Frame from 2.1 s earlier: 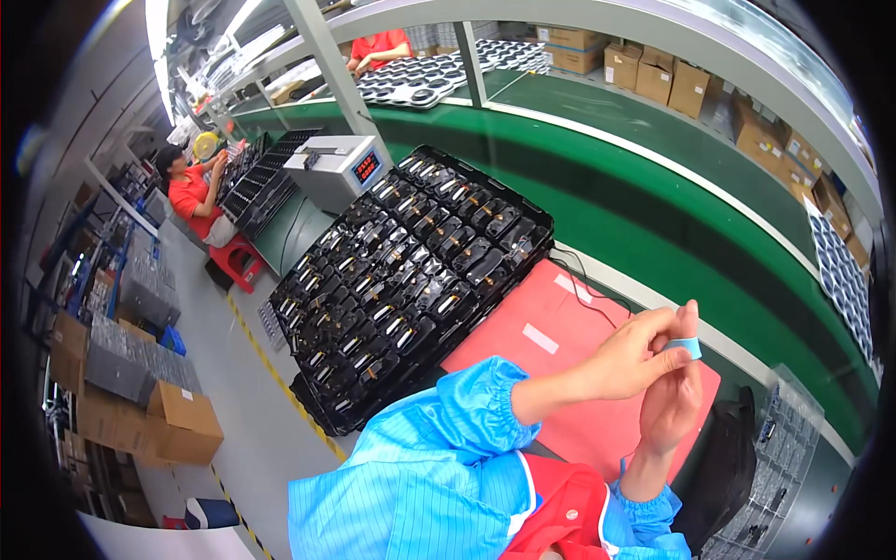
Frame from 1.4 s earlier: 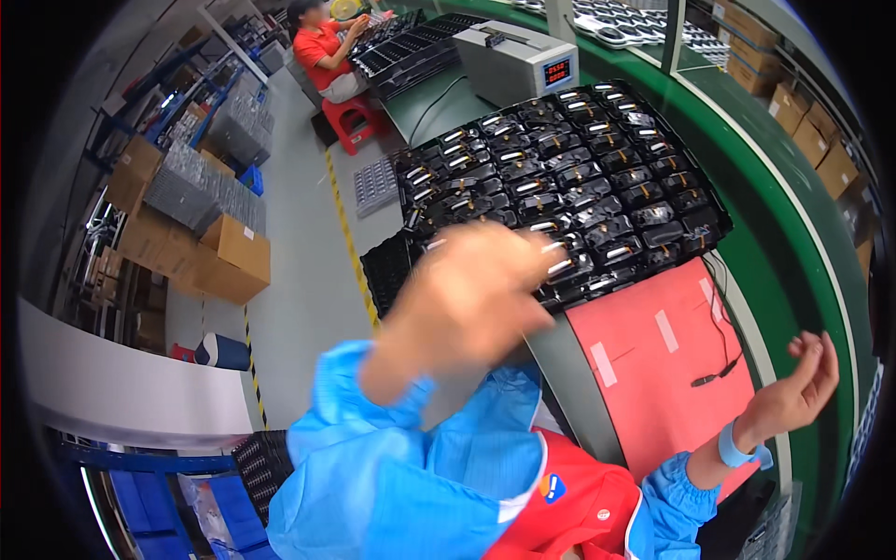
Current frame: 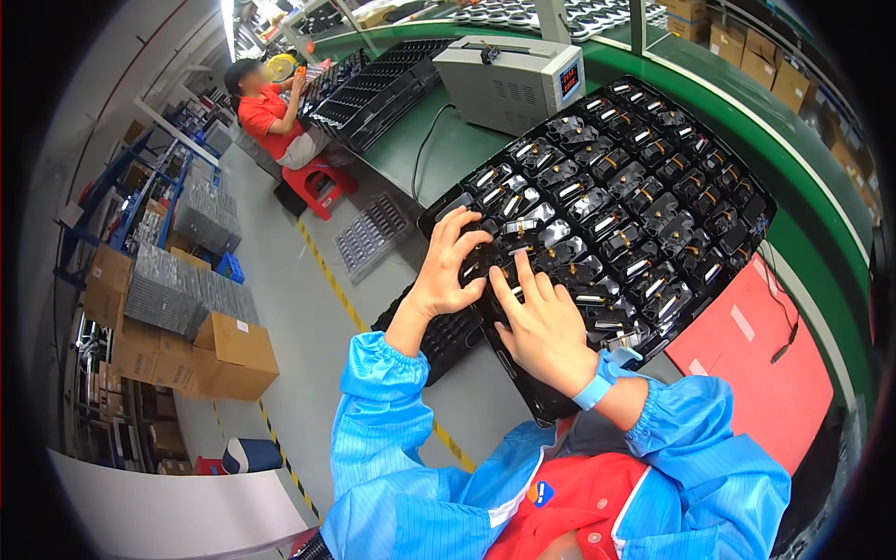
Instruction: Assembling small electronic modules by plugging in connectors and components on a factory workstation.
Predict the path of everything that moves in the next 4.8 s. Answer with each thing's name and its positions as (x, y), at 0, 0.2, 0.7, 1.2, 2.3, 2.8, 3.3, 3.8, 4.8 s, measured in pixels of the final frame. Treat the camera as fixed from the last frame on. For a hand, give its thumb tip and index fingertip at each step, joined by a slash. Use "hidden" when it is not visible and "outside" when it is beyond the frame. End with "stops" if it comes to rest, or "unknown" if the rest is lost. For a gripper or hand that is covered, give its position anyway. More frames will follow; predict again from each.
handful of black electronic modules: hidden hidden hidden hidden (798, 356) (801, 366) (804, 376) stops
handful of black electronic modules: hidden hidden hidden (441, 255) (777, 320) (776, 301) stops
left hand: (487, 284)/(489, 241) (491, 273)/(493, 235) (487, 267)/(473, 238) (468, 259)/(450, 241) (768, 336)/(772, 306) (860, 257)/(854, 218) (484, 223)/(484, 148) (549, 298)/(557, 232) (551, 288)/(569, 246)
right hand: (507, 323)/(500, 274) (508, 313)/(503, 270) (510, 310)/(496, 278) (494, 314)/(489, 297) (789, 361)/(805, 341) (795, 353)/(818, 307) (558, 414)/(559, 341) (554, 330)/(563, 259) (616, 307)/(629, 277)

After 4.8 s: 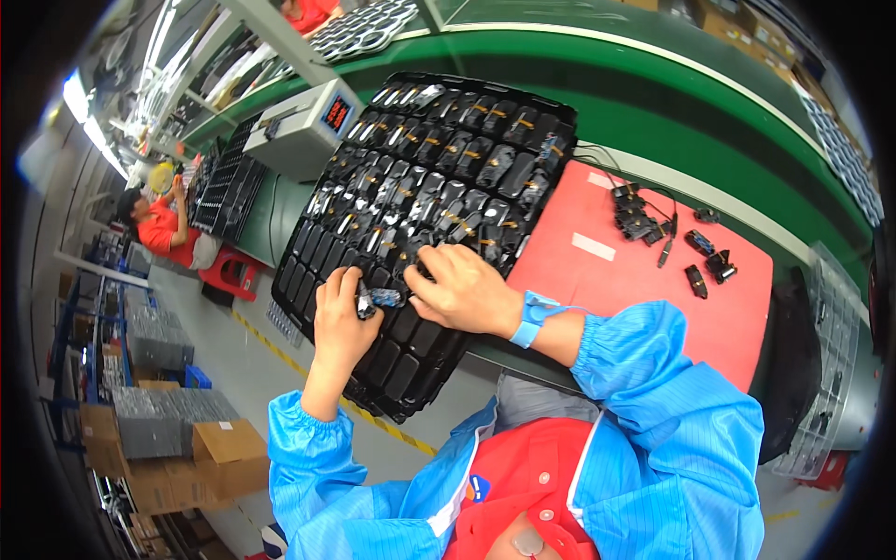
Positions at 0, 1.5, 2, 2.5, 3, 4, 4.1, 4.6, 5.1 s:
black test cable with plug: hidden hidden hidden (682, 153) (658, 148) (678, 153) (679, 153) (684, 151) (694, 161)
small black electronic module: hidden hidden hidden (655, 120) (658, 119) (665, 132) (665, 134) (670, 131) (677, 143)
handful of black electronic modules: (421, 265) (682, 287) stops
handful of black electronic modules: (375, 298) hidden (610, 263) (606, 245) (606, 245) hidden hidden hidden hidden
left hand: (369, 307)/(360, 269) (647, 246)/(651, 227) (625, 251)/(637, 239) (638, 138)/(636, 127) (645, 147)/(643, 128) (675, 169)/(670, 127) (669, 159)/(665, 120) (651, 161)/(662, 137) (650, 170)/(667, 152)
right hand: (422, 301)/(412, 273) (674, 220)/(664, 214) (660, 236)/(658, 227) (684, 166)/(679, 157) (663, 152)/(656, 143) (679, 150)/(676, 143) (676, 159)/(670, 151) (675, 148)/(668, 141) (672, 162)/(672, 160)

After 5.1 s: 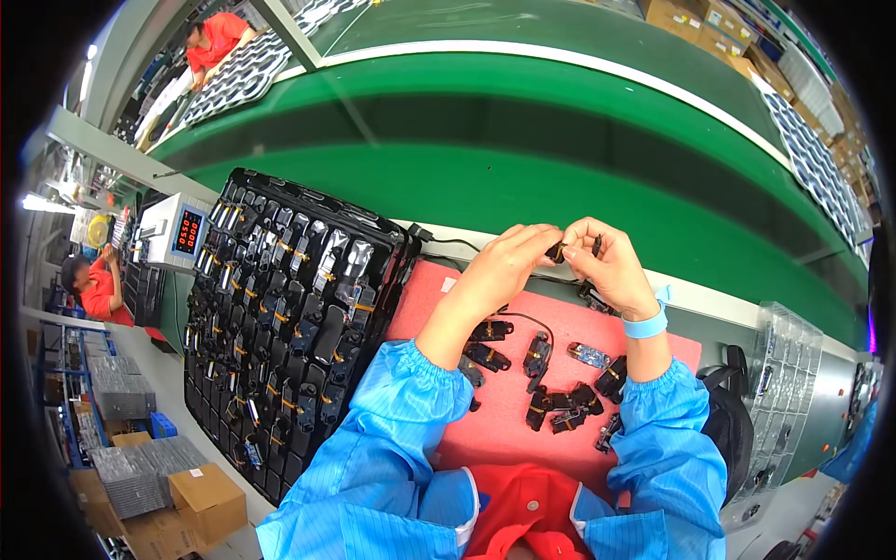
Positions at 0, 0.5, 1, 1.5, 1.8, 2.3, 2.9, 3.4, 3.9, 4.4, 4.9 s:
black test cable with plug: (596, 245) (599, 245) (611, 244) (625, 233) (604, 235) (568, 237) (561, 251) (574, 249) (587, 247) (601, 245) (605, 237)
small black electronic module: (556, 252) (562, 252) (577, 249) (592, 229) (631, 199) (653, 219) stops
small black electronic module: (594, 297) (594, 297) (594, 297) (594, 297) (575, 270) (535, 219) (547, 237) (570, 215) (553, 232) (572, 253) (577, 234)
left hand: (533, 256)/(558, 233) (539, 257)/(561, 232) (550, 254)/(570, 218) (566, 249)/(576, 212) (587, 312)/(606, 294) (534, 220)/(524, 203) (553, 248)/(539, 225) (567, 252)/(566, 204) (552, 241)/(555, 206) (545, 258)/(566, 233) (557, 249)/(555, 217)
right hand: (563, 249)/(564, 246) (566, 252)/(567, 248) (575, 253)/(577, 248) (584, 236)/(585, 232) (618, 205)/(615, 198) (557, 242)/(557, 232) (553, 253)/(558, 246) (584, 227)/(580, 222) (574, 228)/(569, 221) (571, 252)/(575, 246) (578, 238)/(582, 234)

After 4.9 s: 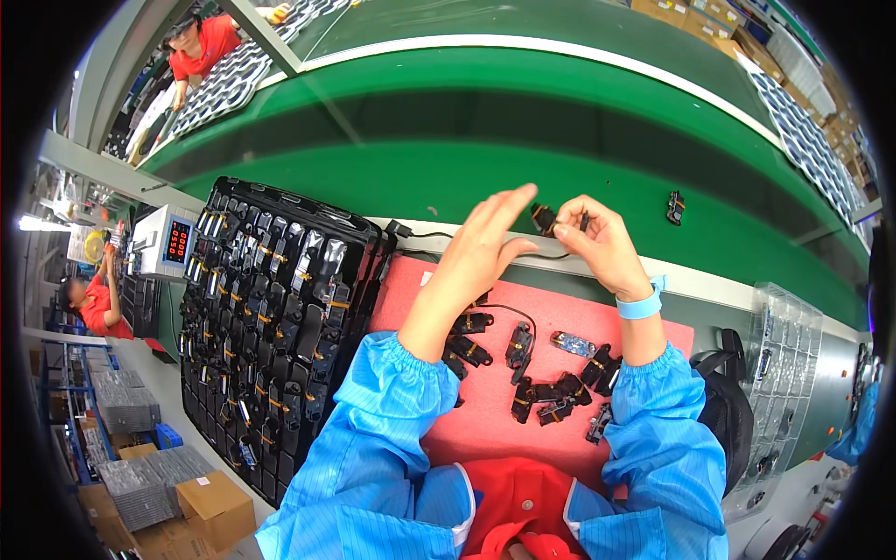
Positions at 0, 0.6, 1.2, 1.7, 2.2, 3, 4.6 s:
black test cable with plug: (584, 223) (577, 211) (529, 227) (520, 233) (524, 243) hidden (565, 231)
small black electronic module: (545, 220) (698, 235) stops
small black electronic module: hidden (500, 255) (509, 216) (501, 236) (502, 233) (502, 229) (527, 248)
left hand: (533, 237)/(528, 205) (493, 266)/(485, 260) (504, 212)/(501, 203) (486, 198)/(504, 219) (504, 209)/(513, 227) (512, 231)/(521, 195) (531, 259)/(535, 232)
right hand: (555, 226)/(559, 221) (561, 212)/(550, 193) (529, 232)/(525, 218) (521, 239)/(514, 221) (522, 244)/(513, 230) (539, 226)/(532, 221) (541, 243)/(544, 237)

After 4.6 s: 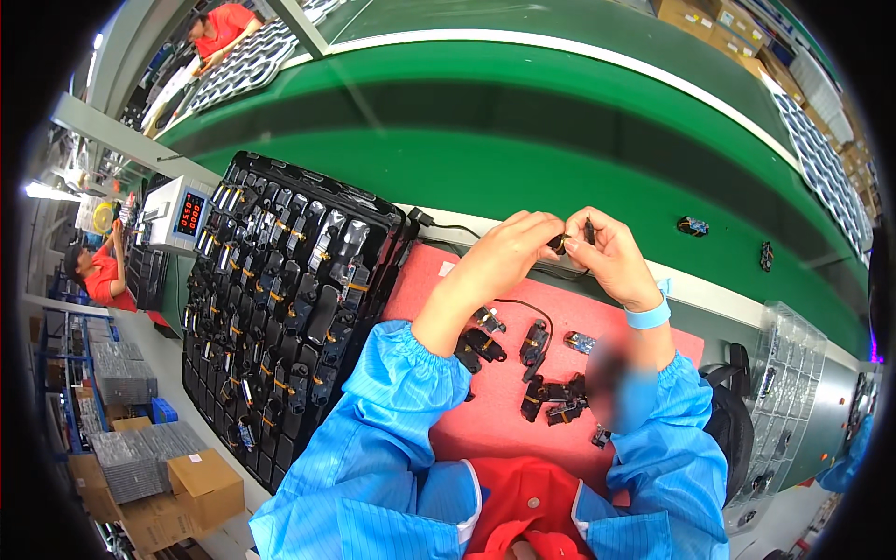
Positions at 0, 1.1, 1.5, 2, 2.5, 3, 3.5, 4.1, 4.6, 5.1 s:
black test cable with plug: (589, 232) (552, 230) (548, 242) (559, 240) (571, 238) (583, 237) (585, 236) (546, 233) (547, 236) (555, 241)
small black electronic module: (559, 244) (616, 226) stops
small black electronic module: hidden (537, 226) (532, 232) (548, 222) (534, 225) (554, 248) (556, 227) (621, 232) stops
small black electronic module: (489, 319) (489, 319) (489, 319) (489, 319) (489, 319) (489, 319) (489, 319) (507, 273) (520, 219) (524, 229)
left hand: (553, 257)/(560, 230) (527, 235)/(531, 209) (524, 246)/(537, 223) (563, 255)/(565, 200) (547, 241)/(546, 203) (541, 259)/(556, 233) (535, 257)/(533, 220) (504, 294)/(496, 250) (528, 244)/(517, 199) (537, 257)/(530, 206)
right hand: (565, 242)/(568, 236) (554, 238)/(549, 223) (547, 248)/(546, 242) (577, 226)/(577, 217) (563, 224)/(559, 213) (557, 246)/(559, 238) (560, 243)/(565, 236) (554, 238)/(543, 225) (548, 242)/(541, 228) (548, 246)/(545, 235)

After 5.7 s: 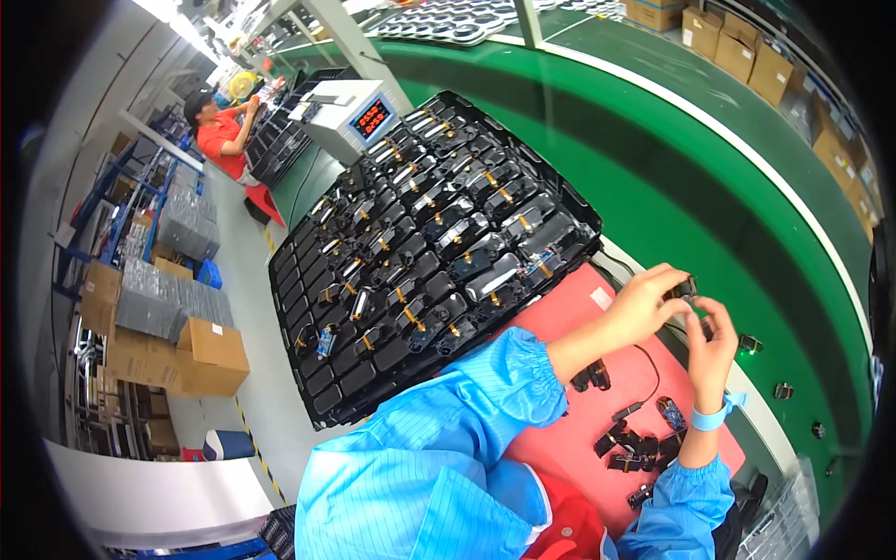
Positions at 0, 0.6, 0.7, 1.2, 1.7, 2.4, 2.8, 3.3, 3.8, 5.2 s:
black test cable with plug: (704, 325) (711, 333) (710, 333) (710, 330) (689, 307) (666, 315) (672, 329) (687, 331) (703, 342) (706, 297)
small black electronic module: (683, 291) (700, 328) (699, 327) (703, 317) (752, 348) stops
small black electronic module: (598, 374) (598, 374) (598, 374) (598, 374) (637, 333) (663, 304) (662, 309) (678, 304) (677, 335) (737, 320)
small module with blue circuit board: (672, 414) (672, 414) (672, 414) (672, 414) (672, 414) (672, 414) (672, 414) (672, 414) (672, 414) (678, 307)
left hand: (685, 308)/(689, 277) (670, 331)/(691, 312) (669, 331)/(691, 314) (661, 325)/(682, 289) (632, 357)/(634, 322) (662, 300)/(660, 292) (666, 333)/(679, 274) (674, 311)/(666, 288) (656, 336)/(681, 315) (663, 322)/(675, 296)
right hand: (692, 318)/(696, 302) (690, 332)/(696, 327) (689, 332)/(695, 328) (690, 327)/(695, 324) (690, 317)/(688, 298) (669, 323)/(669, 311) (673, 322)/(664, 321) (678, 321)/(688, 307) (682, 335)/(685, 330) (710, 305)/(697, 295)

